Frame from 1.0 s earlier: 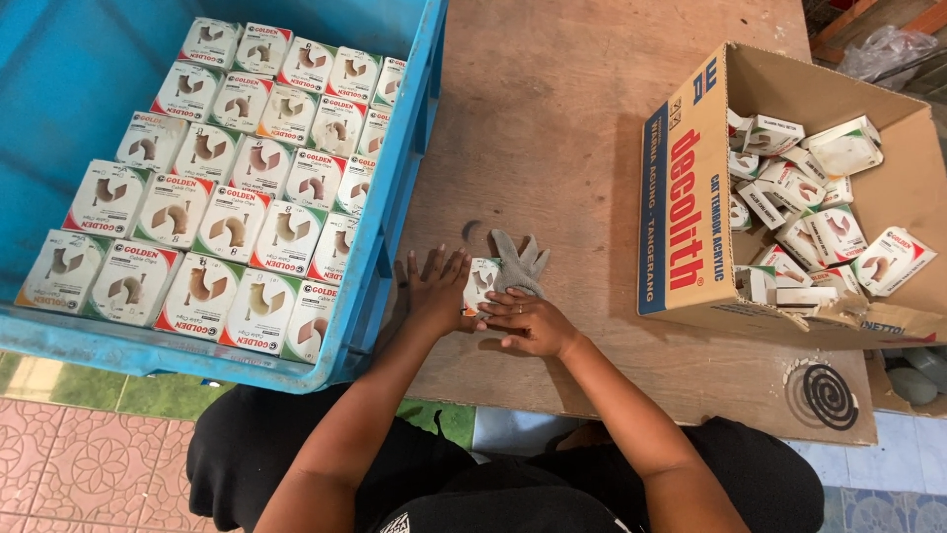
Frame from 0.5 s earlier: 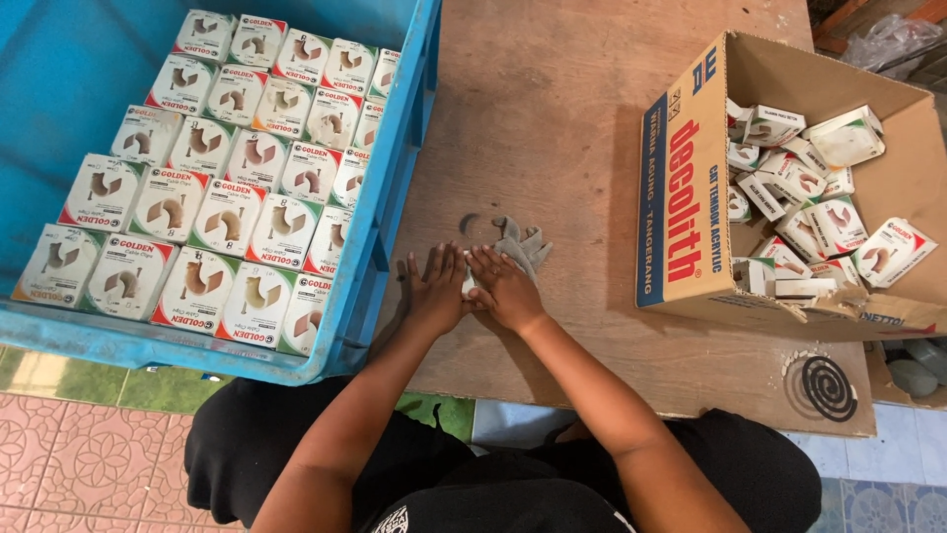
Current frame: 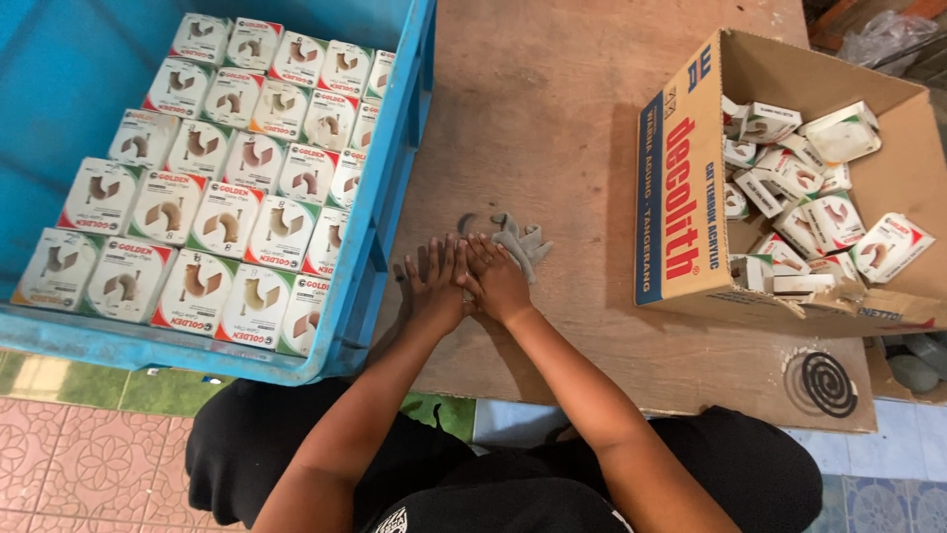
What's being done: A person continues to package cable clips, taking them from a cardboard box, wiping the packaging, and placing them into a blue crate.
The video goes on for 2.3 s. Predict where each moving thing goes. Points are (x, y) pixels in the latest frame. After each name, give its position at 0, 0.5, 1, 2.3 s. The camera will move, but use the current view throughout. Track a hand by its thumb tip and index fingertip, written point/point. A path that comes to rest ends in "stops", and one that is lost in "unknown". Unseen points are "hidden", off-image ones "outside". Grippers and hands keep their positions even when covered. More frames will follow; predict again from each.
small white cable clip box: (476, 282) (482, 280) (478, 278) (542, 259)
left hand: (478, 304)/(460, 242) (481, 309)/(465, 247) (478, 316)/(470, 252) (527, 320)/(526, 226)
right hand: (456, 278)/(462, 246) (477, 262)/(494, 232) (482, 325)/(476, 247) (555, 316)/(552, 232)

